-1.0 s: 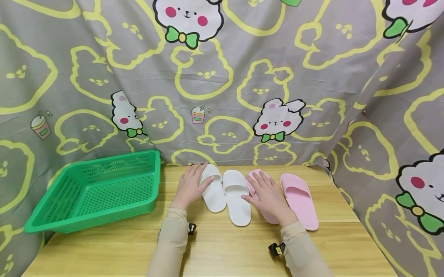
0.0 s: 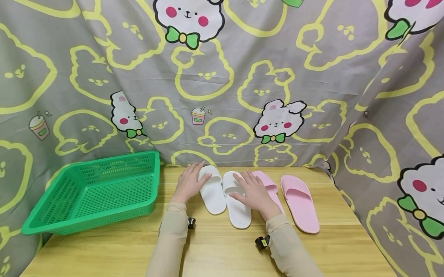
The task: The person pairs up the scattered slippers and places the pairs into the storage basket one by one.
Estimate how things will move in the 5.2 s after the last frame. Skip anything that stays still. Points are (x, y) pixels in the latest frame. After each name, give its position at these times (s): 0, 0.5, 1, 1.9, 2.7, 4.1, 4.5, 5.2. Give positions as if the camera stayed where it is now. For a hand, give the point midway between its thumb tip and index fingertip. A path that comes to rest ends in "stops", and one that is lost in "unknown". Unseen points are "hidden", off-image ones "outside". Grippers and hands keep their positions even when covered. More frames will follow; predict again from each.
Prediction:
right hand: (232, 184) (228, 184) (226, 184) (229, 184) (229, 185) (229, 187) (231, 182) (235, 176)

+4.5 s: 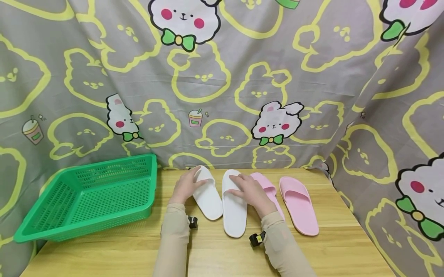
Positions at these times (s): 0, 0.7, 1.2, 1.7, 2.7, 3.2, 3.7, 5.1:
white slipper: (207, 193) (207, 187) (207, 184) (207, 181) (208, 177) (209, 174) (210, 170) (212, 164)
white slipper: (234, 205) (236, 197) (238, 193) (241, 189) (249, 180) (253, 177) (254, 172) (255, 163)
left hand: (203, 174) (201, 169) (201, 167) (200, 165) (200, 162) stops
right hand: (229, 185) (233, 178) (237, 174) (241, 171) (254, 161) (260, 159) (264, 157) (270, 156)

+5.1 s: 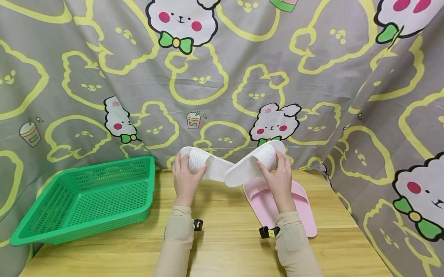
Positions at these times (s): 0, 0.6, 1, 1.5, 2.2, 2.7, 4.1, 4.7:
white slipper: (253, 165) (255, 165) (256, 165) (259, 164) (258, 163) (255, 163) (246, 163) (240, 164)
left hand: (197, 161) (201, 163) (203, 163) (208, 165) (212, 165) (213, 165) (212, 165) (206, 165)
right hand: (268, 158) (269, 158) (271, 158) (274, 158) (274, 159) (269, 161) (258, 162) (247, 164)

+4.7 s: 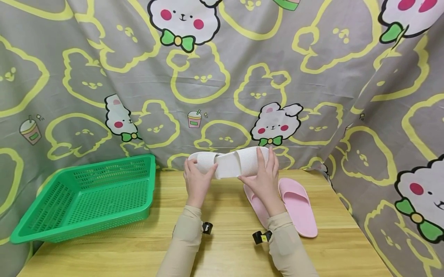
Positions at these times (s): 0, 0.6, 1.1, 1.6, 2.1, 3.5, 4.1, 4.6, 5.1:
white slipper: (212, 163) (212, 164) (212, 164) (214, 165) (215, 165) (216, 166) (218, 166) (220, 168) (221, 170)
left hand: (207, 164) (206, 165) (207, 165) (208, 166) (209, 166) (209, 162) (212, 162) (218, 168) (215, 171)

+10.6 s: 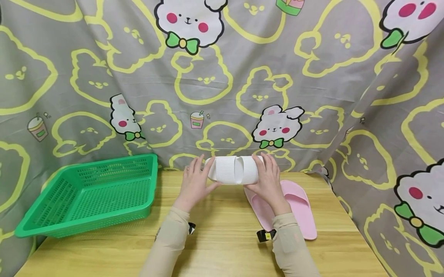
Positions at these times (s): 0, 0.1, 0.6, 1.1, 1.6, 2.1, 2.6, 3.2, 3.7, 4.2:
left hand: (217, 171) (216, 172) (208, 178) (201, 185) (189, 191) (171, 196) (154, 201) (132, 207) (118, 212) (108, 217)

